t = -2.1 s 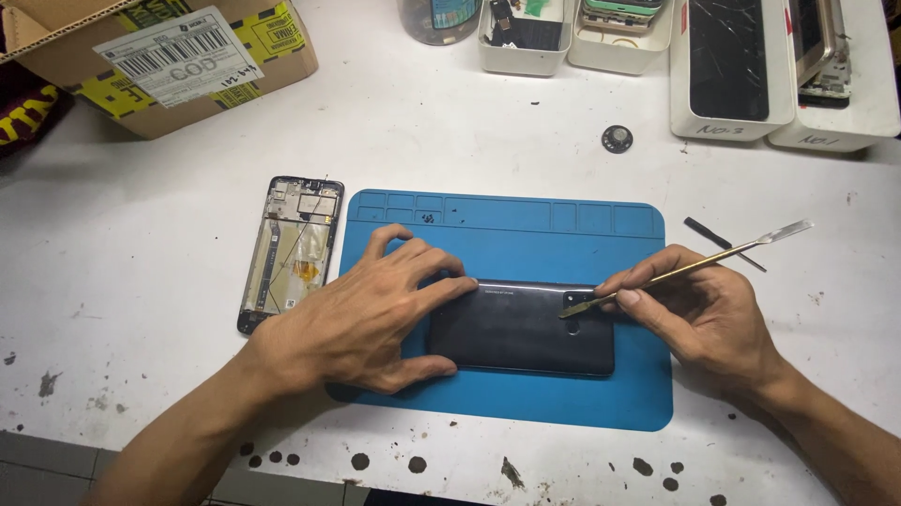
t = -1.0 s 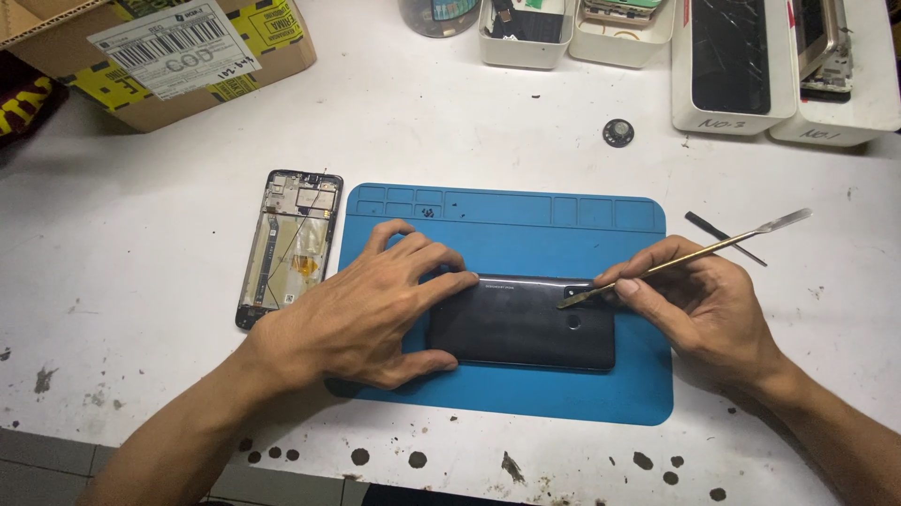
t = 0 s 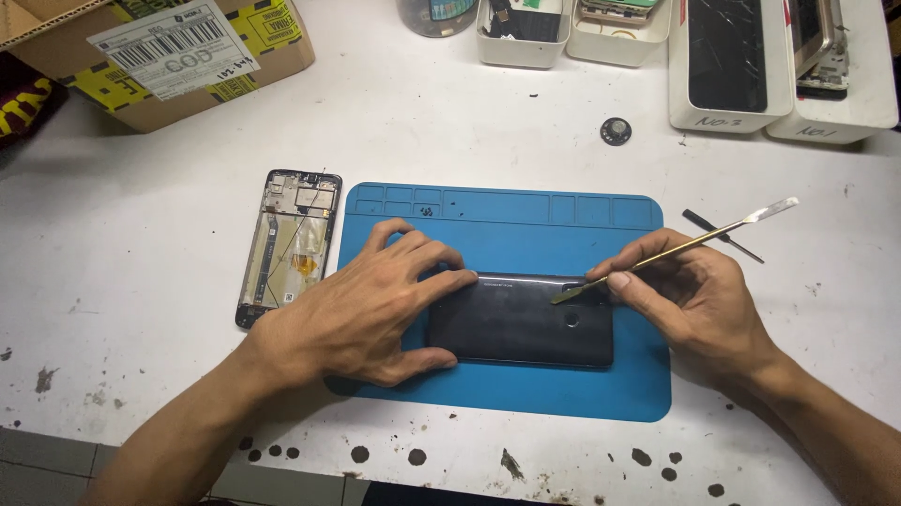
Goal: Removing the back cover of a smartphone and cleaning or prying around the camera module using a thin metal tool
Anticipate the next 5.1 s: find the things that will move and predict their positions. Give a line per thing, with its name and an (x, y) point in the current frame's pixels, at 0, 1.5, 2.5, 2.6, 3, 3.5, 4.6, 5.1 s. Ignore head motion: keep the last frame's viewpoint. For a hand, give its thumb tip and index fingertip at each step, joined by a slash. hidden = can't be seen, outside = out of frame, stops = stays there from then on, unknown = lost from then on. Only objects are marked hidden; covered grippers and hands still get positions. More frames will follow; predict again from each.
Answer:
gold double-ended metal pry tool: (674, 252) (643, 231) (676, 256) (696, 264) (741, 233) (690, 257) (683, 294) (680, 247)
right hand: (612, 280)/(610, 271) (600, 266)/(607, 254) (680, 268)/(639, 242) (748, 296)/(654, 248) (711, 246)/(662, 251) (678, 260)/(660, 261) (695, 300)/(679, 283) (613, 282)/(609, 274)

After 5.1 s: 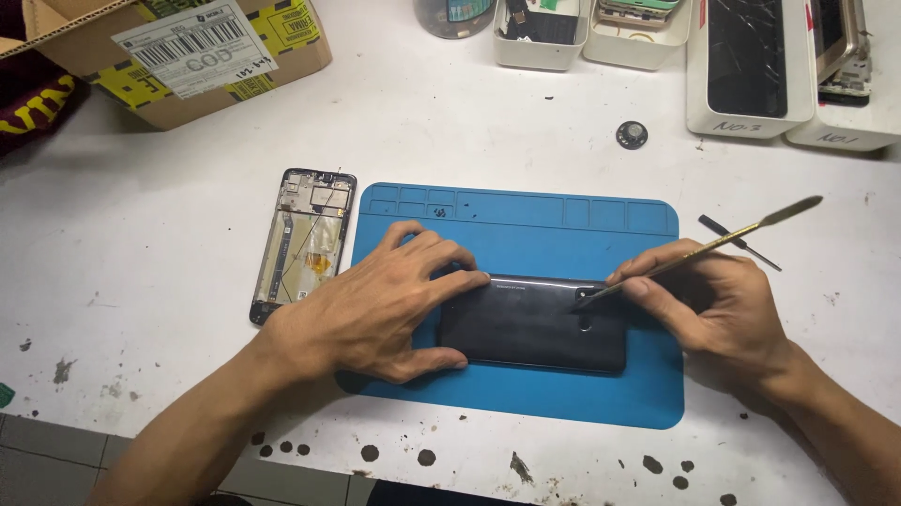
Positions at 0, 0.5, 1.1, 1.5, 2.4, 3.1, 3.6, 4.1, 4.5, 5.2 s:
gold double-ended metal pry tool: (697, 253) (686, 239) (677, 239) (673, 237) (674, 234) (668, 236) (664, 240) (674, 227) stops
right hand: (628, 287)/(624, 279) (631, 272)/(625, 266) (626, 273)/(620, 268) (620, 270)/(614, 267) (619, 266)/(617, 259) (613, 271)/(609, 268) (609, 275)/(603, 272) (622, 260)/(616, 254) (623, 268)/(618, 265) (629, 266)/(624, 261)

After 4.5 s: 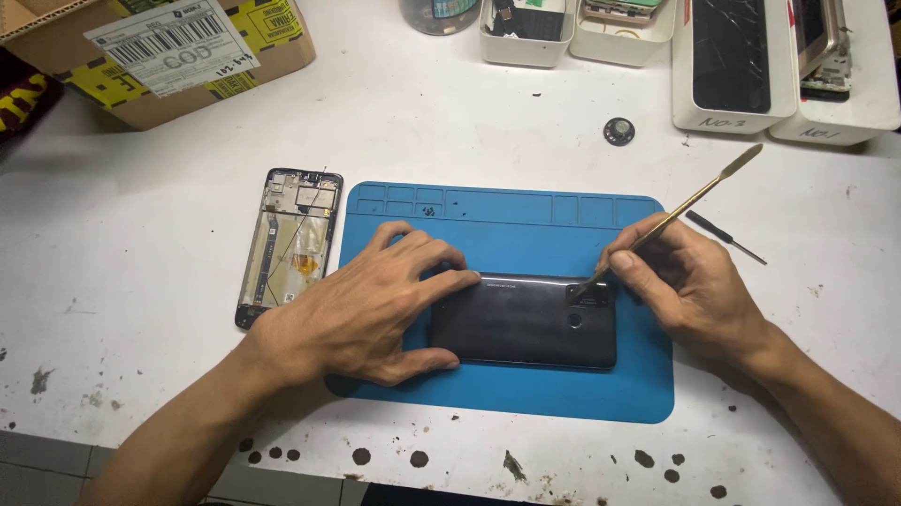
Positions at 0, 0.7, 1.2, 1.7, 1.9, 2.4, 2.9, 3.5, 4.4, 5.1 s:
gold double-ended metal pry tool: (663, 225) (669, 224) (656, 224) (596, 193) (599, 195) (594, 204) (594, 209) (600, 194) (616, 189) (626, 186)
left hand: (456, 367)/(477, 280) (456, 367)/(477, 280) (454, 366)/(477, 282) (455, 368)/(477, 281) (458, 367)/(477, 282) (454, 366)/(477, 282) (456, 365)/(477, 282) (457, 367)/(478, 280) (497, 381)/(518, 286) (532, 365)/(567, 325)
right hand: (614, 265)/(608, 262) (619, 262)/(614, 258) (614, 263)/(599, 244) (586, 242)/(564, 177) (585, 240)/(566, 188) (583, 251)/(566, 209) (581, 251)/(567, 207) (580, 245)/(570, 203) (592, 225)/(593, 188) (605, 213)/(606, 179)

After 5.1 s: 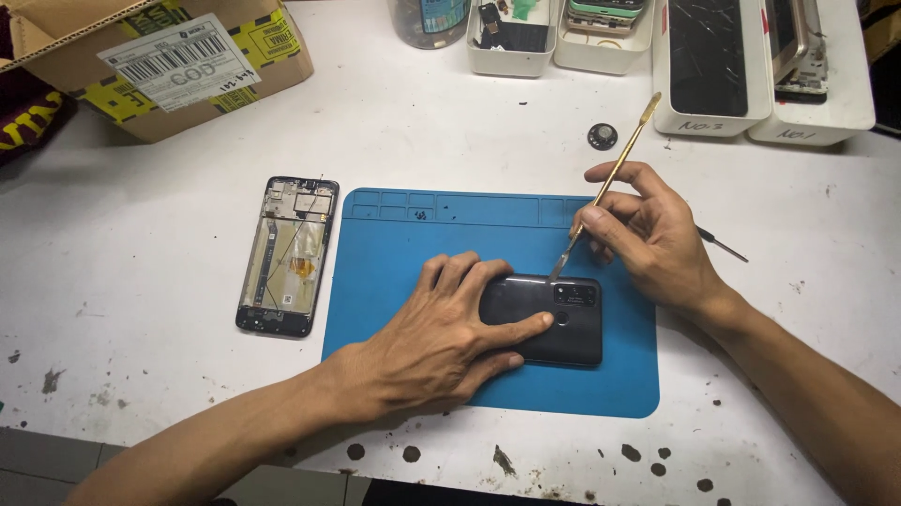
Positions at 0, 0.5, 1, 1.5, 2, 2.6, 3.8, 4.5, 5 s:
gold double-ended metal pry tool: (605, 187) (609, 194) (600, 200) (583, 211) (589, 203) (578, 206) (591, 195) (585, 201) (575, 208)
left hand: (519, 360)/(551, 320) (519, 361)/(554, 307) (520, 365)/(497, 310) (471, 362)/(491, 271) (452, 359)/(482, 272) stops
right hand: (585, 212)/(587, 181) (591, 219)/(594, 195) (576, 237)/(584, 211) (563, 256)/(565, 226) (562, 244)/(569, 216) (556, 256)/(555, 224) (567, 237)/(570, 207) (566, 244)/(562, 213) (556, 258)/(551, 222)

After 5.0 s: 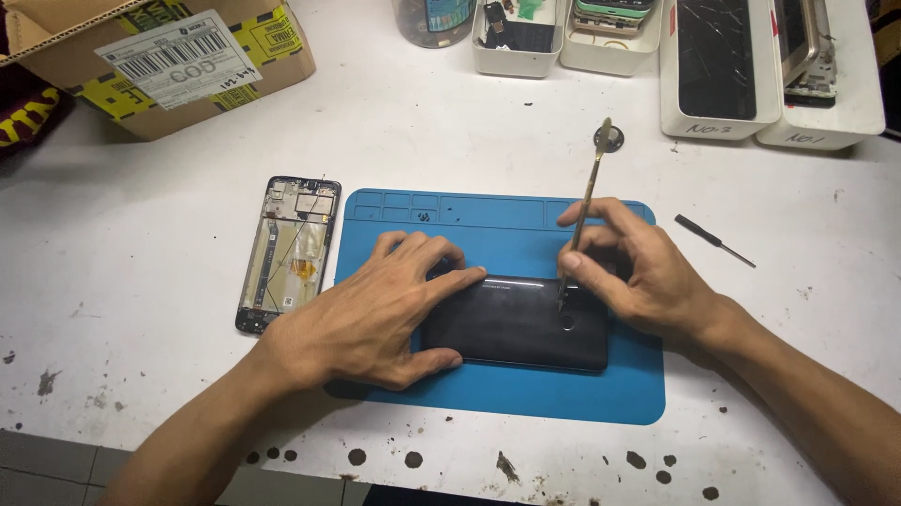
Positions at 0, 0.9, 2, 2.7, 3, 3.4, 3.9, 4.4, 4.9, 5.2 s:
gold double-ended metal pry tool: (583, 212) (582, 221) (581, 219) (580, 219) (595, 204) (587, 212) (592, 204) (591, 206) (605, 193) (594, 242)
left hand: (460, 363)/(487, 280) (459, 364)/(488, 279) (458, 364)/(486, 280) (458, 365)/(487, 277) (458, 363)/(485, 277) (457, 363)/(485, 279) (459, 364)/(486, 278) (458, 364)/(486, 279) (438, 293)/(460, 260) (432, 251)/(383, 278)
right hand: (563, 262)/(558, 226) (558, 264)/(562, 229) (554, 264)/(562, 228) (553, 262)/(560, 225) (563, 243)/(576, 211) (556, 253)/(569, 221) (561, 245)/(571, 211) (561, 245)/(572, 212) (602, 238)/(582, 204) (609, 268)/(596, 231)

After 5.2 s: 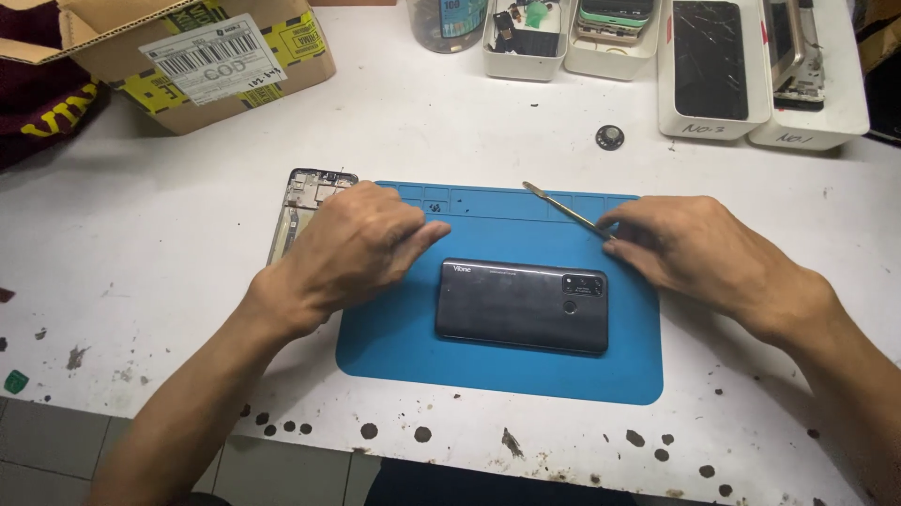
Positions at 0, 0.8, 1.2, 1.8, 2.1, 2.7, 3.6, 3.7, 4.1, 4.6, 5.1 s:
left hand: (444, 234)/(398, 258) (462, 342)/(481, 276) (461, 342)/(480, 275) (463, 342)/(480, 274) (461, 344)/(481, 274) (463, 343)/(482, 274) (463, 342)/(482, 268) (463, 343)/(480, 248) stops
right hand: (609, 254)/(598, 221) (562, 369)/(535, 300) (592, 360)/(575, 309) (552, 350)/(553, 275) (555, 354)/(550, 315) (551, 353)/(556, 277) (544, 354)/(542, 315) (543, 343)/(558, 253) (549, 362)/(533, 322) (561, 354)/(552, 331) (561, 354)/(543, 333)

